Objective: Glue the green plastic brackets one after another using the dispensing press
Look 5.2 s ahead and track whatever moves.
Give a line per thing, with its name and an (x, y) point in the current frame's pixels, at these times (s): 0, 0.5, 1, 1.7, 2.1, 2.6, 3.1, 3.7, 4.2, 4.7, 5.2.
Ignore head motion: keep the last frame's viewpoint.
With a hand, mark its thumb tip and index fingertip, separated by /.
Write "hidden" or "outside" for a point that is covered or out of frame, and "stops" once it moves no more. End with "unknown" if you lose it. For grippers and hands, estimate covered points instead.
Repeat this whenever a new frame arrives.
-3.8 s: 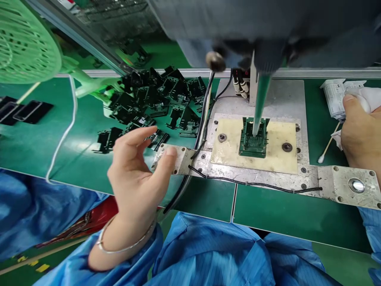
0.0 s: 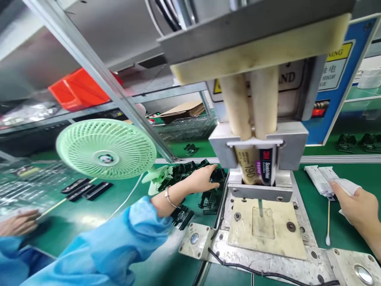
green plastic bracket: hidden (212, 191) (264, 225) (262, 219) stops
white wiping cloth: hidden (347, 188) (350, 189) (339, 235) (327, 232) (322, 231) (321, 231) (320, 231) (320, 230) (319, 230) (323, 231)

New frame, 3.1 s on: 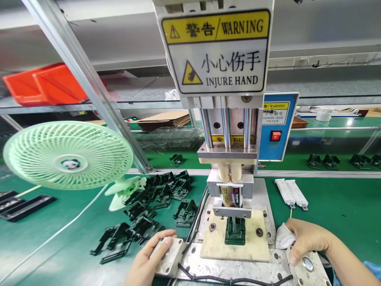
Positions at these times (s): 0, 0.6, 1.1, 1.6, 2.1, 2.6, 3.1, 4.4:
green plastic bracket: (235, 230) (235, 230) (235, 230) (235, 230) (235, 230) (235, 230) (235, 230) outside
white wiping cloth: (285, 237) (284, 237) (284, 236) (284, 236) (286, 236) (289, 237) (289, 237) outside
left hand: (170, 236)/(172, 233) (171, 235)/(173, 233) (170, 235)/(172, 233) (172, 235)/(173, 233) (176, 235)/(174, 234) (176, 238)/(175, 235) (212, 244)/(207, 209) outside/(225, 284)
right hand: (293, 268)/(289, 255) (295, 272)/(293, 250) (295, 270)/(293, 250) (295, 269)/(295, 247) (294, 267)/(294, 255) (295, 266)/(302, 249) (294, 262)/(303, 251) outside

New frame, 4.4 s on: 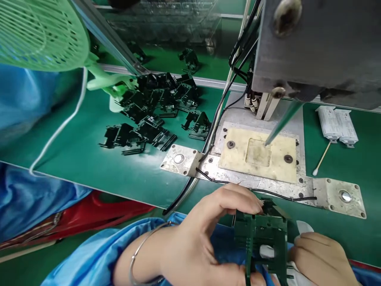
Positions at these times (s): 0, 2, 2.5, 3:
white wiping cloth: (299, 258) (334, 141) (334, 136) (337, 139)
right hand: (296, 267)/(282, 273) (324, 133)/(318, 141) (326, 129)/(316, 138) (327, 131)/(320, 136)

